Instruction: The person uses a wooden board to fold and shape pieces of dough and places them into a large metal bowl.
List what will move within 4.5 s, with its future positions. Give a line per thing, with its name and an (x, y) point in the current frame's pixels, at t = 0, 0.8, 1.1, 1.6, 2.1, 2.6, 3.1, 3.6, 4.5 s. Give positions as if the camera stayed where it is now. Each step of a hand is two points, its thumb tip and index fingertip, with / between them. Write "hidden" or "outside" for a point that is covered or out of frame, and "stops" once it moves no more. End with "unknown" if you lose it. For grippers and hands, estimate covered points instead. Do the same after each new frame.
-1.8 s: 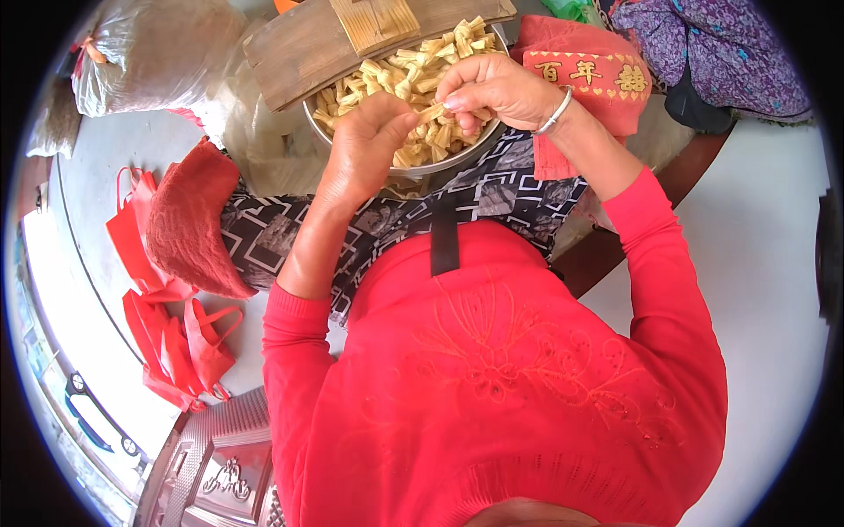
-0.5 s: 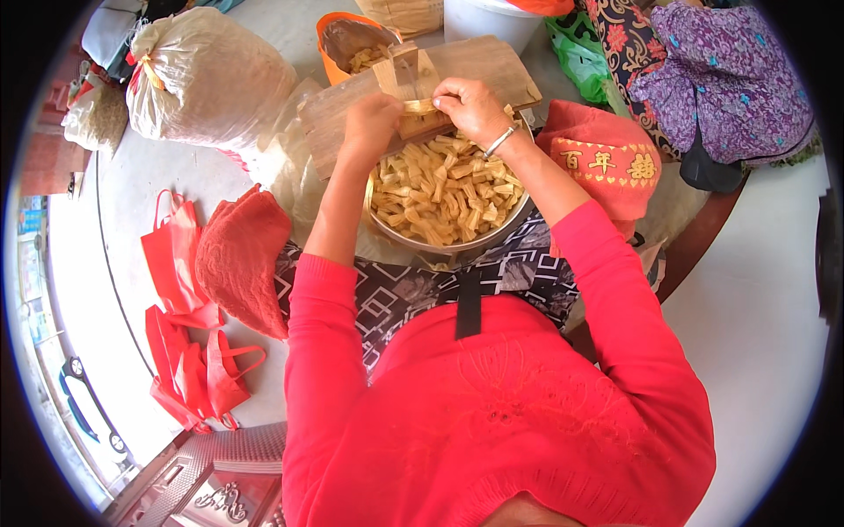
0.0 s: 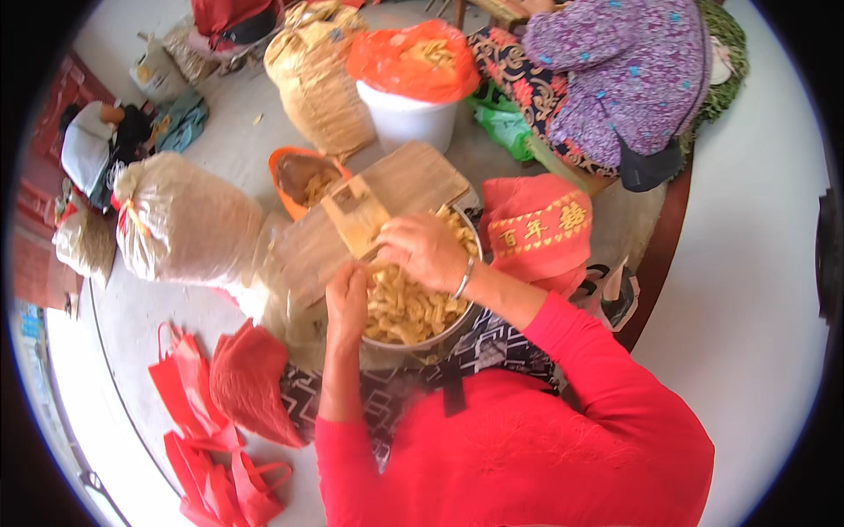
long pale yellow dough strip: (371, 258) (402, 286) (404, 287) (419, 310) (418, 291) (397, 325) (421, 307) (382, 249) (370, 227)
left hand: (361, 269)/(367, 271) (405, 306)/(406, 285) (421, 302)/(419, 287) (410, 323)/(407, 304) (416, 304)/(412, 289) (400, 333)/(398, 331) (411, 315)/(408, 313) (364, 258)/(369, 258) (354, 230)/(349, 232)
right hand: (387, 253)/(389, 243) (399, 291)/(384, 280) (409, 288)/(395, 274) (414, 311)/(430, 322) (420, 302)/(416, 297) (434, 284)/(426, 270) (431, 307)/(419, 302) (397, 236)/(393, 239) (389, 214)/(391, 214)

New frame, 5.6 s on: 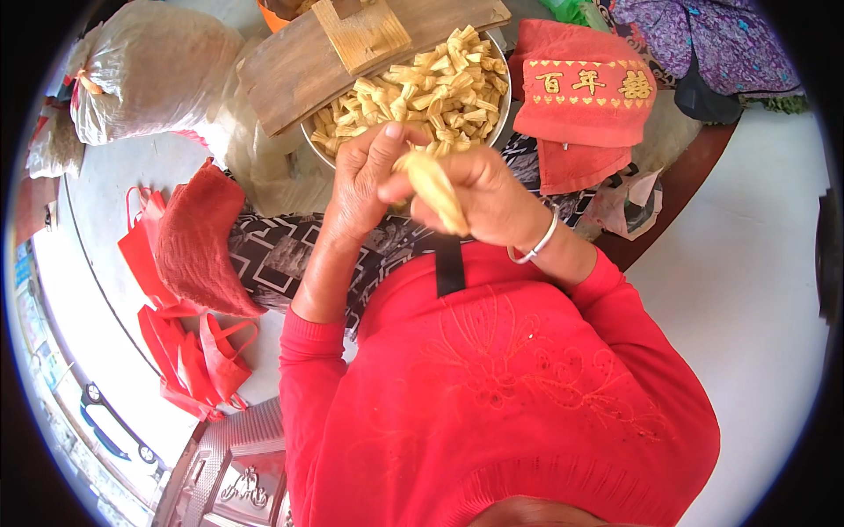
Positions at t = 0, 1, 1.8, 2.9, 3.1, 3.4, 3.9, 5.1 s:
long pale yellow dough strip: (430, 187) (427, 159) (411, 140) (417, 179) (422, 171) (414, 148) (374, 57) (328, 68)
left hand: (392, 125)/(415, 140) (408, 180)/(410, 166) (416, 150)/(410, 138) (390, 188)/(391, 211) (394, 180)/(393, 206) (397, 150)/(395, 177) (347, 64)/(357, 70) (339, 74)/(348, 66)
right hand: (413, 191)/(393, 188) (419, 158)/(428, 170) (419, 151)/(410, 146) (446, 170)/(460, 170) (447, 131)/(451, 139) (421, 146)/(414, 141) (396, 46)/(391, 47) (420, 74)/(403, 53)

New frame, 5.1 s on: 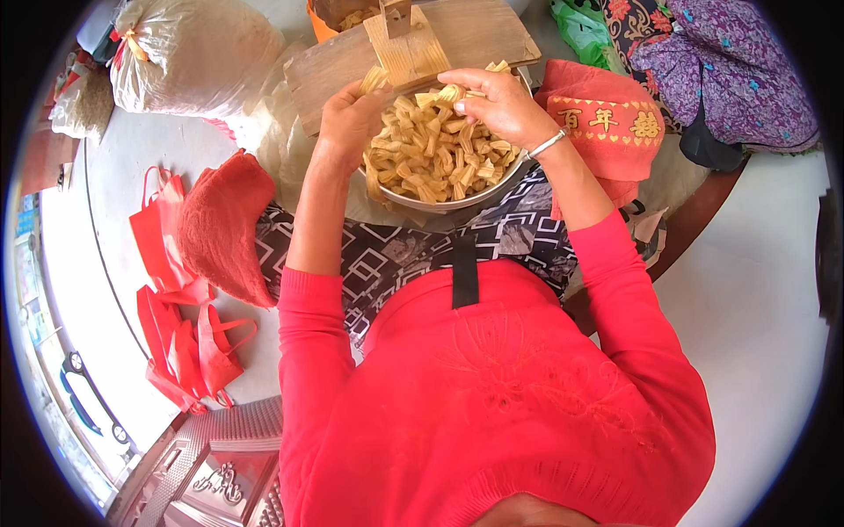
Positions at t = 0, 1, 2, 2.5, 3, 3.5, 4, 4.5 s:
long pale yellow dough strip: (373, 82) (457, 185) (457, 146) (464, 177) (443, 157) (435, 179) (441, 167) (435, 177)
left hand: (383, 90)/(391, 84) (488, 221)/(490, 228) (466, 171)/(469, 157) (446, 184)/(455, 158) (437, 159)/(441, 158) (418, 191)/(413, 183) (439, 195)/(439, 186) (434, 193)/(426, 195)
right hand: (457, 100)/(443, 79) (456, 185)/(463, 181) (456, 143)/(452, 126) (457, 174)/(445, 185) (453, 163)/(450, 156) (467, 154)/(462, 134) (445, 172)/(439, 155) (446, 174)/(436, 161)

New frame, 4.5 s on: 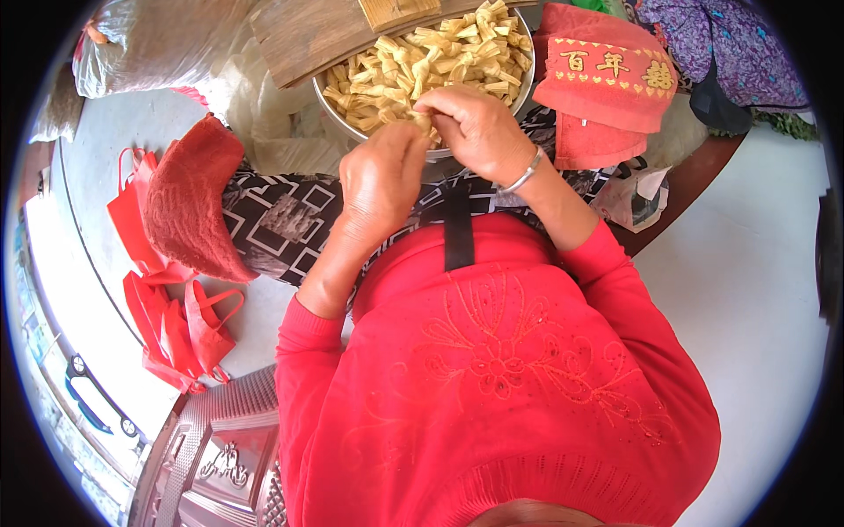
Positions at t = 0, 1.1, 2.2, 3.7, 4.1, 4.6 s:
long pale yellow dough strip: (422, 121) (409, 26) (405, 40) hidden (444, 87) (435, 106)
left hand: (421, 139)/(412, 142) (383, 31)/(388, 38) (397, 44)/(402, 54) (430, 111)/(434, 78) (448, 109)/(432, 82) (419, 125)/(437, 136)
right hand: (435, 118)/(422, 104) (437, 15)/(425, 11) (410, 32)/(418, 26) (434, 111)/(430, 116) (441, 105)/(436, 104) (448, 76)/(449, 75)

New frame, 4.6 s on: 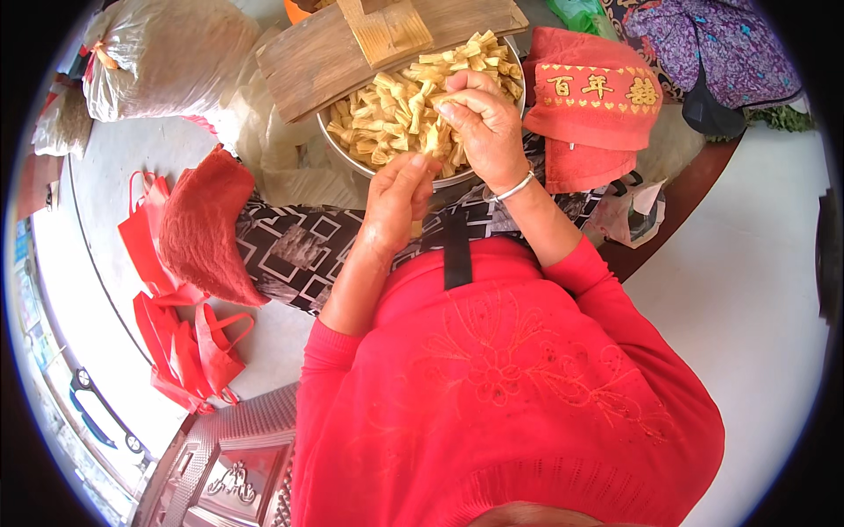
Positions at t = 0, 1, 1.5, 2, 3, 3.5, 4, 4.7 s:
long pale yellow dough strip: (433, 137) (439, 121) (411, 61) (390, 26) (416, 130) (423, 104) (433, 124) (439, 136)
left hand: (418, 155)/(436, 165) (431, 131)/(429, 125) (390, 75)/(394, 71) (368, 32)/(368, 32) (405, 83)/(391, 100) (424, 126)/(437, 118) (429, 144)/(424, 149) (445, 158)/(434, 117)
right hand: (443, 108)/(444, 107) (444, 119)/(433, 110) (431, 47)/(427, 53) (410, 15)/(411, 18) (416, 131)/(439, 140) (419, 104)/(408, 90) (440, 123)/(449, 124) (435, 138)/(421, 139)

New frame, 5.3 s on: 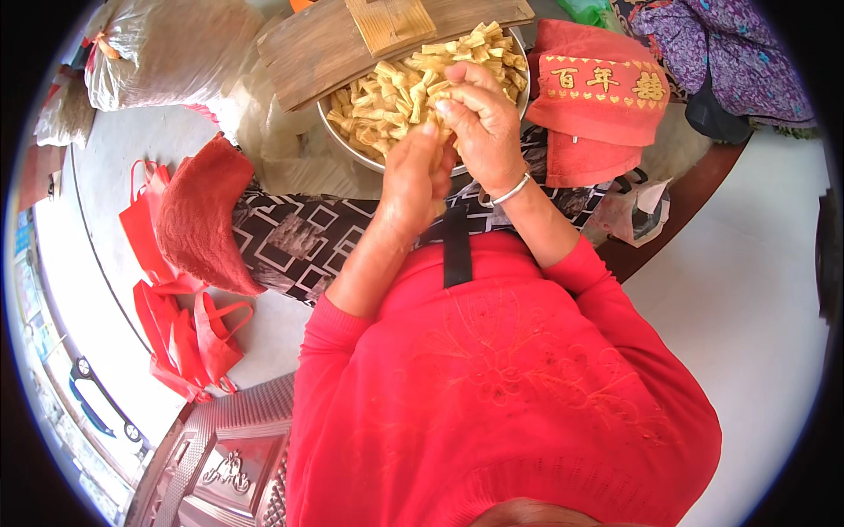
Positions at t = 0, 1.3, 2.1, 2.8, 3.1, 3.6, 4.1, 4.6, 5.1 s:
long pale yellow dough strip: (437, 119) (395, 123) (408, 112) (443, 163) (430, 151) (365, 132) (402, 142) (412, 124) (409, 121)
left hand: (423, 124)/(443, 136) (388, 118)/(412, 121) (396, 132)/(393, 124) (438, 176)/(428, 197) (412, 165)/(422, 186) (359, 117)/(379, 113) (397, 151)/(395, 147) (411, 130)/(409, 132) (408, 139)/(403, 133)
right hand: (445, 104)/(445, 99) (451, 128)/(439, 95) (448, 105)/(452, 66) (451, 176)/(445, 163) (446, 151)/(435, 129) (408, 179)/(383, 163) (412, 169)/(406, 159) (424, 110)/(411, 107) (412, 115)/(414, 121)

